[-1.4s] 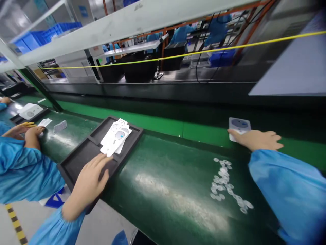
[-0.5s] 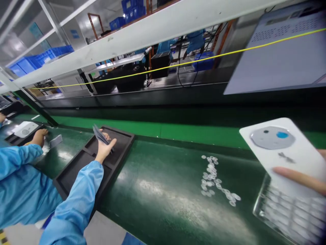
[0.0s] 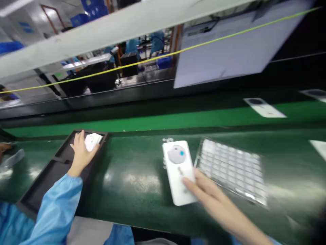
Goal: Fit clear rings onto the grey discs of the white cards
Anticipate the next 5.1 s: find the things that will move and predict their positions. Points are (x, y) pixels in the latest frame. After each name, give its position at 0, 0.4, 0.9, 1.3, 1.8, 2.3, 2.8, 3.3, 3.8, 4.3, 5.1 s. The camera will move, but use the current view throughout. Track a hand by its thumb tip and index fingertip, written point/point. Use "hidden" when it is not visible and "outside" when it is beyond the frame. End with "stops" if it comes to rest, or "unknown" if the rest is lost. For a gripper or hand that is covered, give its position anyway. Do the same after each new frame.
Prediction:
white card with grey disc: (180, 172) (154, 175) (159, 187) (161, 192) (160, 192) (156, 188) (162, 191) (166, 193) (167, 193) (168, 194) (150, 173)
small clear ring: hidden hidden hidden hidden hidden (186, 169) (176, 163) (166, 172) (165, 169) (164, 168) hidden
left hand: (102, 145)/(90, 134) (162, 163)/(160, 159) (161, 166)/(159, 174) (154, 163)/(154, 177) (156, 160)/(164, 169) (155, 160)/(163, 168) (159, 166)/(160, 157) (166, 175)/(168, 168) (165, 176)/(159, 152) (162, 174)/(150, 150) (156, 151)/(150, 142)
right hand: (181, 177)/(178, 170) (168, 176)/(163, 172) (168, 171)/(156, 162) (164, 168)/(158, 168) outside (191, 172)/(190, 172) (176, 161)/(178, 171) (166, 169)/(167, 175) (166, 171)/(164, 171) (163, 168)/(168, 173) (173, 170)/(172, 172)

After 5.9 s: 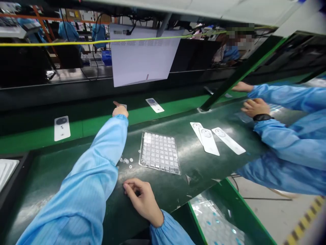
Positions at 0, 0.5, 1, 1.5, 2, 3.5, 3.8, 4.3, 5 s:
white card with grey disc: (121, 157) (107, 191) (107, 197) (110, 201) (112, 199) (110, 203) (112, 203) (111, 204) (108, 204)
right hand: (124, 184)/(122, 187) (115, 191)/(112, 196) (116, 192)/(113, 189) (109, 189)/(100, 185) (107, 185)/(107, 186) (112, 191)/(103, 187) (111, 188)/(104, 186) (123, 184)/(125, 187) (133, 173)/(132, 172)

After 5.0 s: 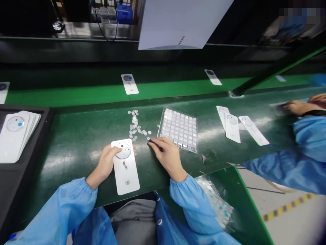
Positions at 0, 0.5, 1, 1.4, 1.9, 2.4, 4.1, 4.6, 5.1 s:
white card with grey disc: (125, 166) (121, 164) (121, 164) (121, 165) (122, 165) (119, 163) (89, 79) stops
white card with grey disc: (129, 84) (129, 84) (129, 84) (129, 84) (129, 84) (129, 84) hidden (119, 145) (115, 151)
small clear ring: (148, 139) (147, 151) (138, 152) (137, 154) (135, 155) (132, 153) hidden hidden hidden
left hand: (124, 149)/(130, 146) (128, 152)/(125, 134) (136, 157)/(137, 150) (135, 155)/(138, 153) (137, 158)/(139, 153) (136, 158)/(123, 130) unknown
right hand: (153, 144)/(151, 143) (146, 147)/(146, 153) (137, 148)/(137, 155) (135, 153)/(138, 160) (135, 155)/(134, 160) (133, 154)/(132, 158) (118, 107)/(122, 116) (120, 144)/(120, 145) (125, 137)/(123, 138)

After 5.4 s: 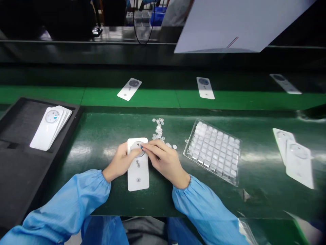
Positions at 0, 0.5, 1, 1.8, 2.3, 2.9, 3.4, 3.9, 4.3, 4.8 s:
white card with grey disc: (138, 164) (138, 162) (137, 163) (300, 174) (281, 159) stops
white card with grey disc: (205, 88) (205, 88) (205, 88) (205, 88) (187, 78) (182, 83) (182, 191) (142, 176) (138, 179) (135, 179)
left hand: (143, 149)/(144, 148) (137, 143)/(144, 144) (141, 144)/(142, 136) (240, 166)/(236, 146) (187, 91)/(177, 79) (173, 98)/(166, 94) (172, 190)/(164, 171) (151, 158)/(148, 152) (148, 161)/(150, 154) (149, 163)/(150, 154)
right hand: (146, 149)/(139, 146) (156, 140)/(154, 143) (266, 233)/outside outside unknown

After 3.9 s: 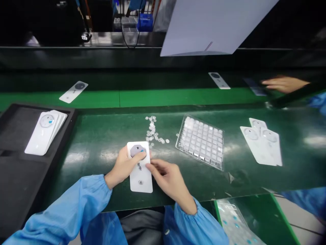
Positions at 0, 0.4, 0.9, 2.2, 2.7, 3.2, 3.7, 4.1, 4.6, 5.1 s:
small clear ring: hidden hidden hidden (168, 141) (168, 141) (167, 143) (150, 152) (149, 157) (149, 155) (143, 154)
left hand: (147, 153)/(144, 148) (145, 156)/(146, 149) (146, 157)/(146, 149) (146, 158)/(142, 143) (147, 155)/(139, 139) (145, 156)/(133, 134) (147, 157)/(149, 149) (149, 160)/(152, 156) (148, 158)/(147, 151) (146, 160)/(134, 133)
right hand: (147, 165)/(145, 166) (152, 161)/(144, 156) (150, 161)/(142, 156) (243, 198)/(242, 202) (195, 164)/(191, 159) (169, 138)/(168, 142) (149, 154)/(150, 158) (147, 157)/(150, 163) (148, 155)/(150, 161) (144, 154)/(145, 160)

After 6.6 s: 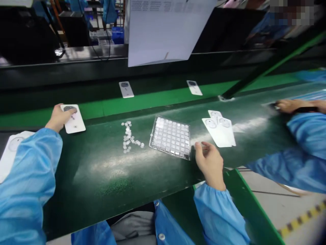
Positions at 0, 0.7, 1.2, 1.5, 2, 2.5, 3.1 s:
white card with grey disc: (73, 118) (69, 115) (61, 115) (40, 109) stops
white card with grey disc: (126, 89) (126, 89) (126, 89) (126, 89) (114, 88) (131, 155) (104, 175)
clear plastic compartment tray: (171, 137) (174, 138) (161, 138) stops
left hand: (79, 107)/(73, 103) (148, 140)/(150, 138) (99, 109)/(88, 102) (88, 99)/(71, 94) (111, 98)/(103, 94) (133, 158)/(132, 151) (118, 157)/(115, 154)
right hand: (194, 143)/(197, 143) (194, 142)/(192, 145) (185, 139)/(180, 141) (184, 138)/(180, 141) (183, 136)/(179, 139) (132, 153)/(128, 159) (123, 162)/(117, 158)

